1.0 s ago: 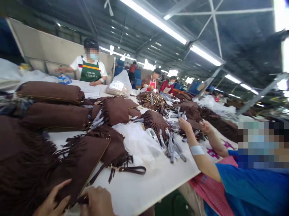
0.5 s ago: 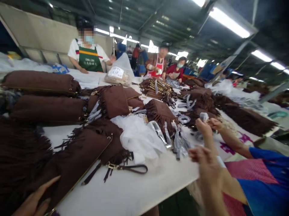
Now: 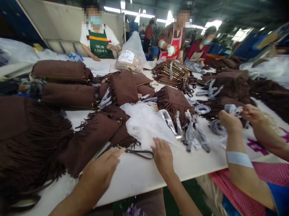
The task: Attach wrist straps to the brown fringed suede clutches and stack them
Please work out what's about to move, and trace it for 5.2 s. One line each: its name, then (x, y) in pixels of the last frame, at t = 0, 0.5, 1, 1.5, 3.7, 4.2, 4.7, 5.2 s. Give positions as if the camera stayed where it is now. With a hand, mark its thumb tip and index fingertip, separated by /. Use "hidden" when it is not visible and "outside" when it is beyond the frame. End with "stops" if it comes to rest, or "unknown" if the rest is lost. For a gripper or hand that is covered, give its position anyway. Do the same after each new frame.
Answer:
tied bundle of white paper strips: hidden hidden hidden hidden hidden (166, 66) (149, 64) (69, 181)
left hand: (115, 161)/(124, 149) (144, 145)/(150, 140) (151, 143)/(155, 140) unknown
right hand: (153, 146)/(153, 139) (158, 137)/(156, 132) unknown

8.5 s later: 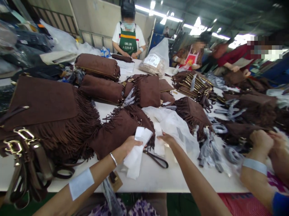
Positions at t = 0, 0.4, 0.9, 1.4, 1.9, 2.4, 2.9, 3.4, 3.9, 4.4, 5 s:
tied bundle of white paper strips: (137, 151) (136, 148) (137, 148) (135, 156) (135, 164) (139, 157) (122, 161) (126, 164) (123, 179) (105, 204) (83, 144)
loose stack of white paper strips: (159, 139) (166, 144) (152, 174) hidden hidden hidden (161, 188) (123, 155) (119, 210) (108, 204) (118, 150)
left hand: (145, 144)/(145, 143) (143, 141)/(142, 135) (149, 150)/(152, 150) (147, 160)/(148, 168) (138, 159)/(139, 162) (141, 163)/(140, 163) (128, 157)/(127, 155) (131, 142)/(134, 146) (129, 153)/(134, 166) (115, 168)/(121, 187) (76, 132)/(93, 127)
right hand: (157, 135)/(159, 134) (165, 140)/(166, 137) (152, 156)/(153, 151) (157, 163)/(156, 168) (151, 213)/(152, 213) (189, 198)/(174, 192) (155, 136)/(157, 139) (143, 145)/(140, 138) (135, 176)/(138, 175) (147, 194)/(147, 197) (134, 146)/(140, 148)

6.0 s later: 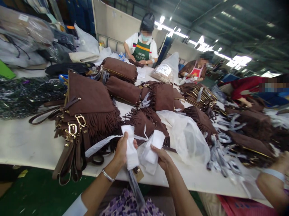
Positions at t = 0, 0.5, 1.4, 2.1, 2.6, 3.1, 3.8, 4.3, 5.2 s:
tied bundle of white paper strips: (130, 147) (134, 150) (156, 156) (159, 166) (162, 162) (159, 165) (161, 163) (161, 166) (161, 168)
loose stack of white paper strips: (154, 150) (165, 153) hidden hidden hidden hidden hidden hidden hidden
left hand: (128, 132)/(133, 136) (134, 136)/(138, 143) (161, 151)/(160, 151) (166, 158)/(165, 157) (168, 164)/(168, 161) (168, 160)/(169, 158) (166, 150)/(167, 147) (167, 151)/(166, 154) (168, 154)/(167, 155)
right hand: (152, 145)/(150, 145) (167, 147)/(164, 144) (161, 162)/(161, 152) (166, 159)/(160, 149) (175, 149)/(169, 152) unknown

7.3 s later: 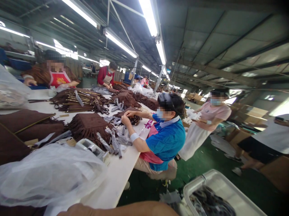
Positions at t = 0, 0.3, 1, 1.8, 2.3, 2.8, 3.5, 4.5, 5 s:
translucent white plastic bag: (52, 177) (52, 177) (52, 177) (52, 177) (52, 177) (52, 177) (52, 177) (52, 177) (81, 148)

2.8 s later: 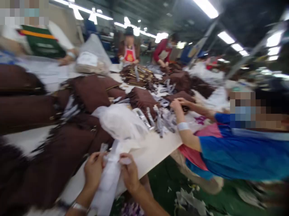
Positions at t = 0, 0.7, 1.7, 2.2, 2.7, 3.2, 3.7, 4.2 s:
translucent white plastic bag: (121, 124) (121, 124) (121, 124) (135, 114) (136, 109) (137, 108) (137, 110) (134, 112)
tied bundle of white paper strips: hidden (107, 176) (97, 184) (98, 151) (125, 135) (127, 131) (128, 127) (124, 128)

